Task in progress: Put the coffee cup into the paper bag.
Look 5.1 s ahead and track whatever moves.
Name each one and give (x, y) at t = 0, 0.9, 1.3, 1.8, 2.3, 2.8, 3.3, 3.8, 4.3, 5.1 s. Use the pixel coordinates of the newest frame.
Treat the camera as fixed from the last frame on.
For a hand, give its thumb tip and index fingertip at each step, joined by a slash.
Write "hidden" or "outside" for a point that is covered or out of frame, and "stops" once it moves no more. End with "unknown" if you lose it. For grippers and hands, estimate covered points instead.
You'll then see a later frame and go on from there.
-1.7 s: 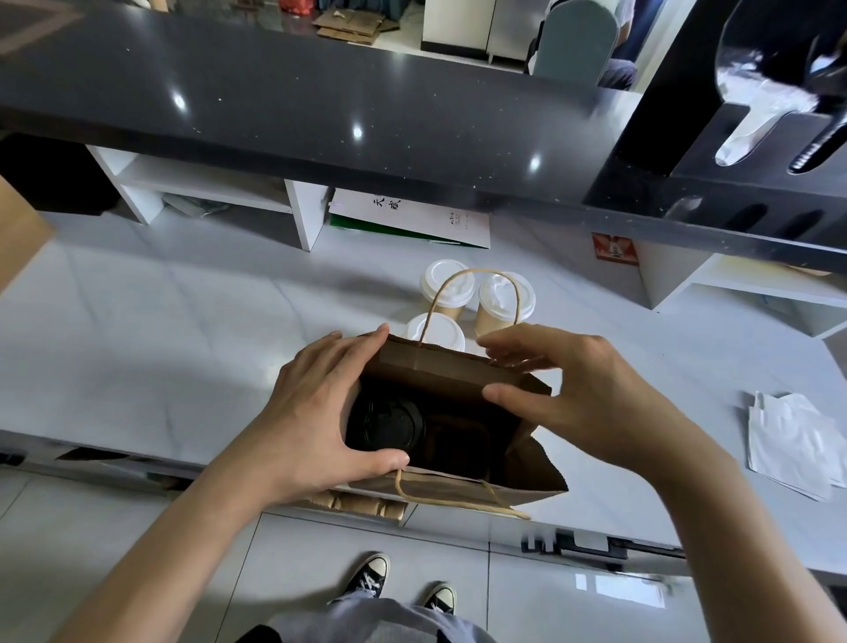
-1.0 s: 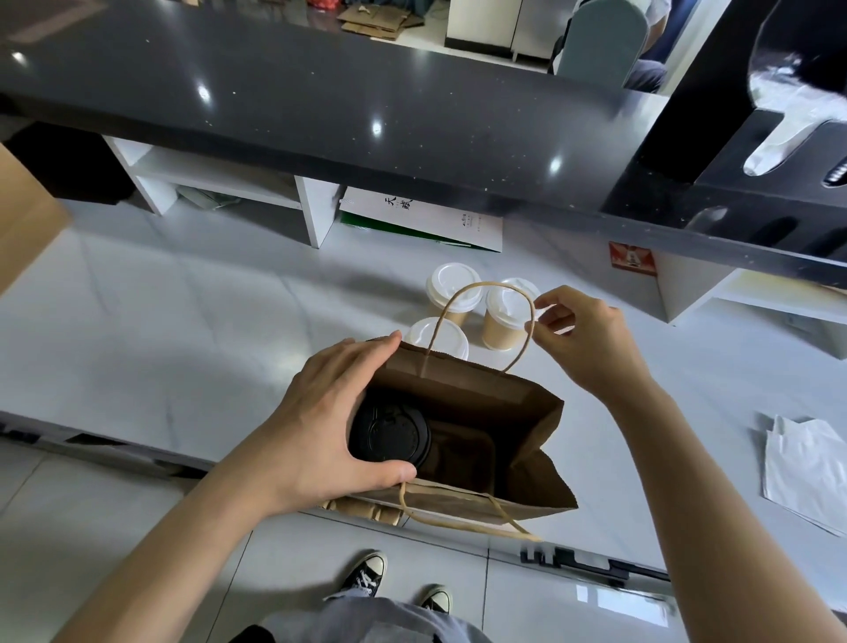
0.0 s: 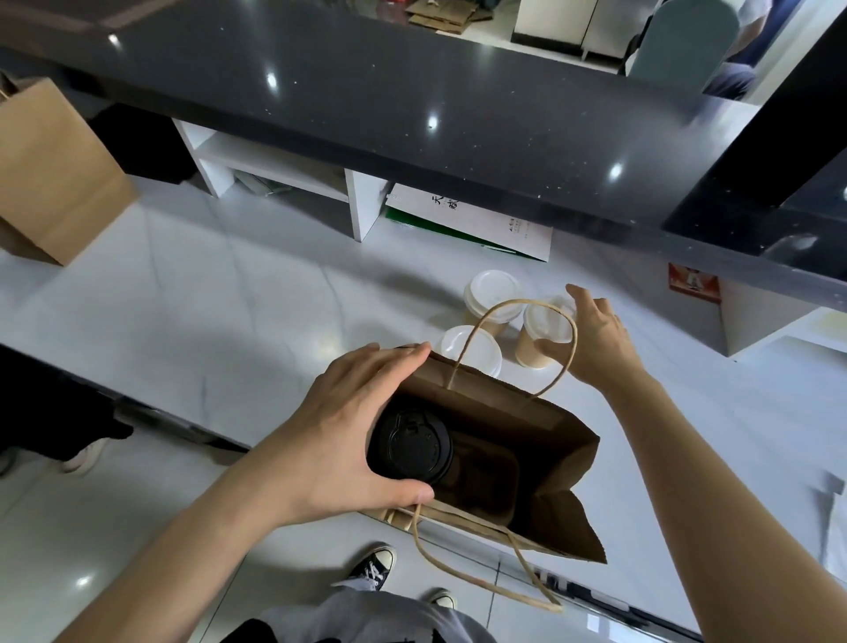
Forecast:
brown paper bag with handles: (484, 457) (484, 464) (480, 470) (470, 481) (460, 466) (464, 461) (467, 456) (466, 453) (472, 455) (545, 515)
paper coffee cup with white lid: (545, 333) (665, 347) (756, 377) (521, 475) (491, 466) (486, 471) (485, 473) (480, 471) (491, 479) (550, 549)
left hand: (428, 498)/(432, 345) (426, 516)/(447, 358) (425, 511)/(445, 355) (423, 512)/(443, 358) (423, 513)/(441, 355) (425, 510)/(444, 354) (422, 511)/(444, 356) (422, 511)/(445, 361) (424, 518)/(462, 377) (482, 569)/(548, 424)
right hand: (530, 346)/(569, 292) (656, 353)/(733, 300) (772, 387)/outside (513, 498)/(555, 368) (484, 496)/(506, 408) (489, 490)/(500, 417) (496, 474)/(496, 414) (498, 469)/(494, 416) (511, 461)/(515, 440) (658, 557)/(662, 526)

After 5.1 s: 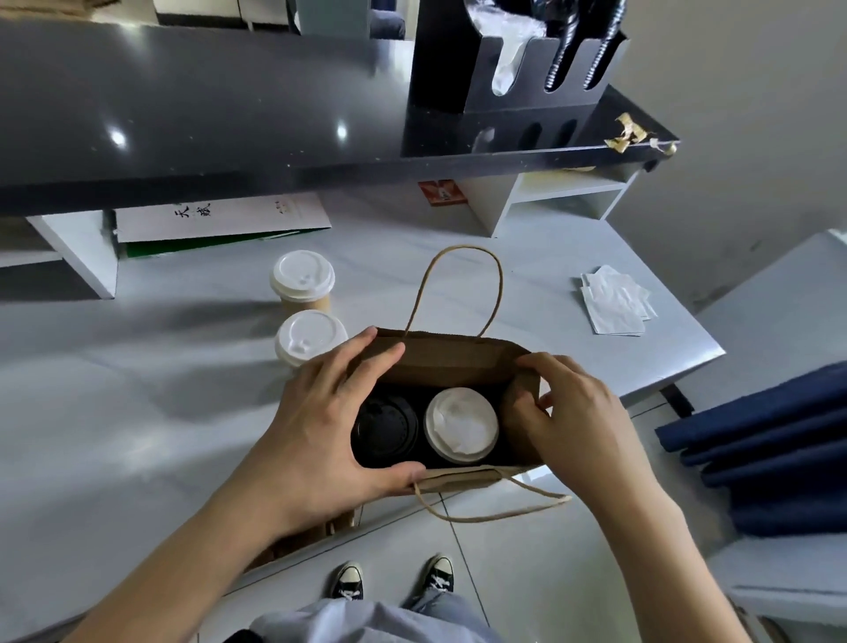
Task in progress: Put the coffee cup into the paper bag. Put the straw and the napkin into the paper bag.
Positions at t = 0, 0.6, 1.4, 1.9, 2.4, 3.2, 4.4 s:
brown paper bag with handles: (445, 411) (537, 385) (634, 346) (617, 291) (597, 251) (615, 228) (610, 152)
paper coffee cup with white lid: (461, 424) (537, 397) (619, 354) (607, 306) (590, 268) (605, 243) hidden
left hand: (426, 481)/(408, 343) (516, 445)/(487, 324) (616, 392)/(570, 295) (602, 328)/(565, 248) (585, 287)/(550, 217) (592, 251)/(559, 208) outside
right hand: (522, 383)/(514, 363) (586, 356)/(572, 337) (645, 314)/(629, 298) (635, 271)/(620, 256) (618, 242)/(605, 231) (615, 217)/(610, 209) outside

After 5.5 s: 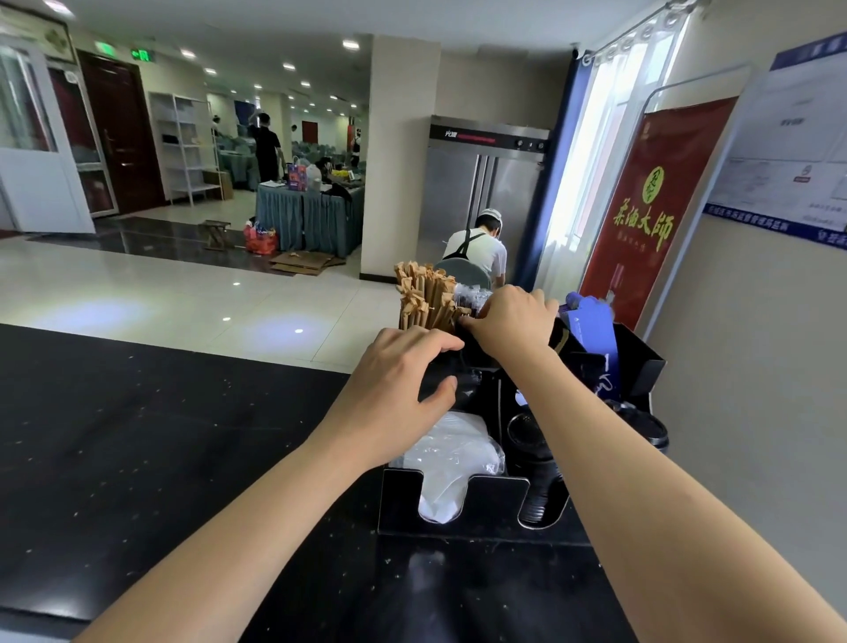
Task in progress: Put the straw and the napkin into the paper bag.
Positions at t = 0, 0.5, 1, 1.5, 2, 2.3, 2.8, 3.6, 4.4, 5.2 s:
wrapped black straws: hidden hidden (473, 308) (497, 294) (512, 267) (517, 283) (486, 340) (429, 335) (460, 402) outside
left hand: (450, 375)/(460, 340) (443, 379)/(453, 340) (447, 386)/(456, 349) (456, 375)/(464, 341) (472, 337)/(470, 299) (498, 344)/(493, 327) (485, 370)/(489, 371) (427, 377)/(425, 382) (470, 462)/(464, 447) outside
right hand: (462, 313)/(494, 310) (466, 317)/(475, 307) (470, 312)/(483, 313) (500, 278)/(507, 279) (531, 219)/(539, 225) (528, 237)/(539, 239) (514, 301)/(508, 291) (514, 267)/(511, 262) (496, 339)/(474, 374) outside

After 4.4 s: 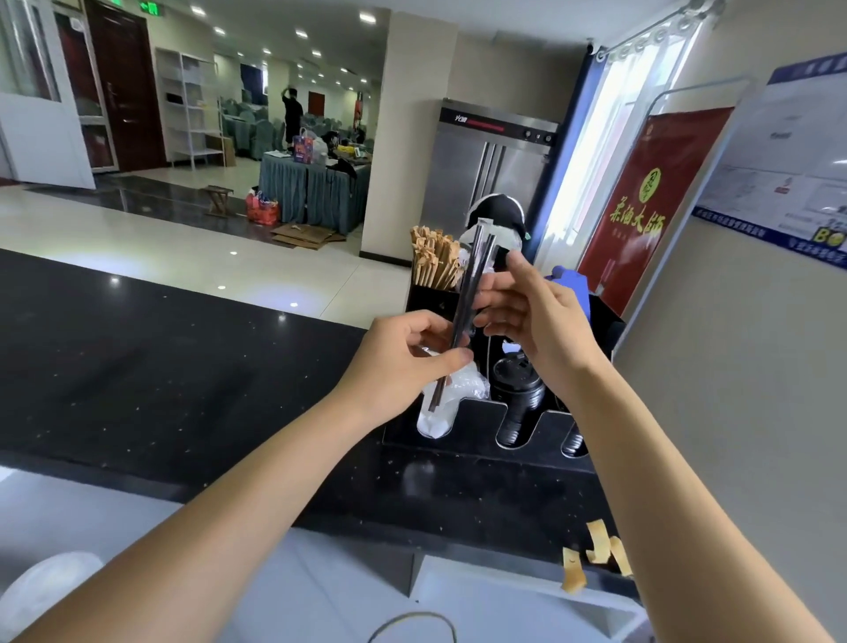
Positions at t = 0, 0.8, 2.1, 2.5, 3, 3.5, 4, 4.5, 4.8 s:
brown paper bag with handles: (413, 634) (413, 634) outside outside outside outside outside outside outside
wrapped black straws: (463, 316) (469, 492) outside hidden hidden hidden hidden hidden hidden
left hand: (467, 358)/(463, 348) (385, 573)/(394, 575) outside/(321, 638) outside/(322, 633) outside/(326, 639) outside outside outside outside
right hand: (493, 270)/(475, 297) (463, 486)/(449, 484) outside outside outside outside outside outside outside

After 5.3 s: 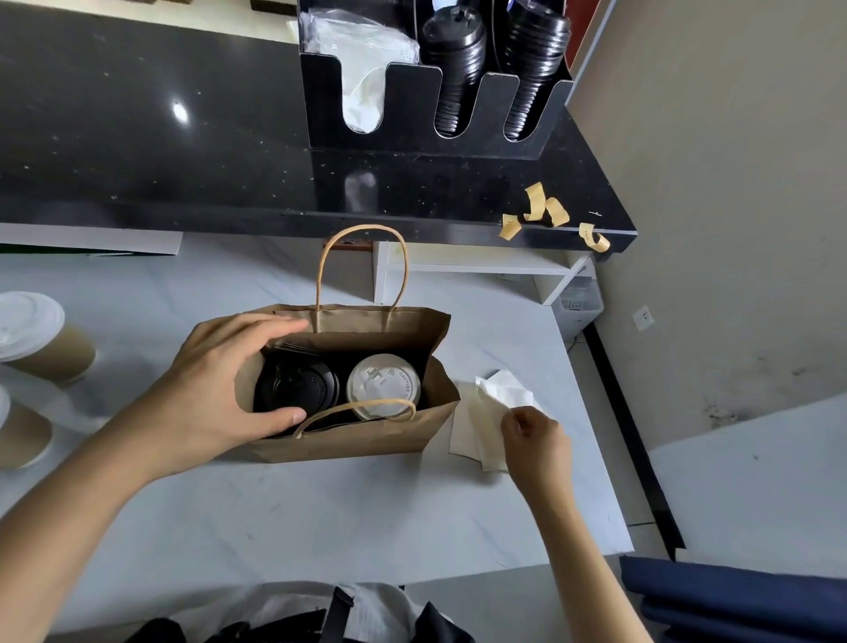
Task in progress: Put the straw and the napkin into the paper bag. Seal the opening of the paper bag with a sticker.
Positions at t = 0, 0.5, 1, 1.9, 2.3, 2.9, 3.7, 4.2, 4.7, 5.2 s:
white paper napkin: (498, 422) (531, 349) (326, 249) (324, 347) stops
left hand: (300, 417)/(306, 326) (303, 421)/(306, 321) (303, 427)/(292, 288) (308, 420)/(289, 287) (296, 377)/(296, 307) (263, 441)/(245, 370) (268, 400)/(244, 367) (272, 406)/(255, 356) (259, 408)/(267, 400) (290, 386)/(294, 305)
right hand: (516, 424)/(507, 439) (574, 332)/(559, 338) (384, 314)/(369, 311) (309, 379)/(338, 407) (397, 325)/(385, 327) (434, 385)/(436, 377) (424, 394)/(428, 372) (426, 384)/(427, 364) (422, 382)/(422, 362) (422, 380)/(442, 371)

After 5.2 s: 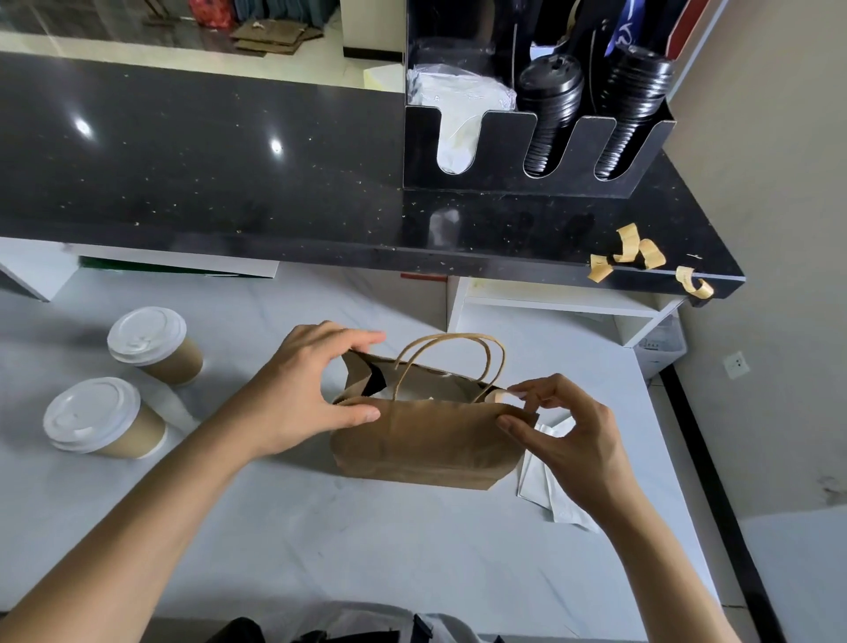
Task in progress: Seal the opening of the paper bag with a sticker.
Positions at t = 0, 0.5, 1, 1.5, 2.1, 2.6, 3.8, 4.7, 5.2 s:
tan sticker strip: (600, 268) (600, 268) (600, 268) (600, 268) (600, 268) (602, 250) (505, 377) (518, 381) (511, 396)
left hand: (376, 415)/(386, 338) (377, 394)/(408, 379) (476, 393)/(478, 380) (486, 398)/(489, 388) (487, 403)/(487, 393) (486, 401)/(488, 390) (486, 402)/(490, 392) (492, 400)/(502, 403) (489, 397)/(504, 392)
right hand: (503, 422)/(525, 415) (496, 412)/(501, 387) (493, 412)/(500, 394) (507, 405)/(502, 390) (616, 278)/(613, 257) (604, 253)/(605, 250) (501, 381)/(505, 380) (510, 399)/(518, 398) (509, 412)/(520, 408)

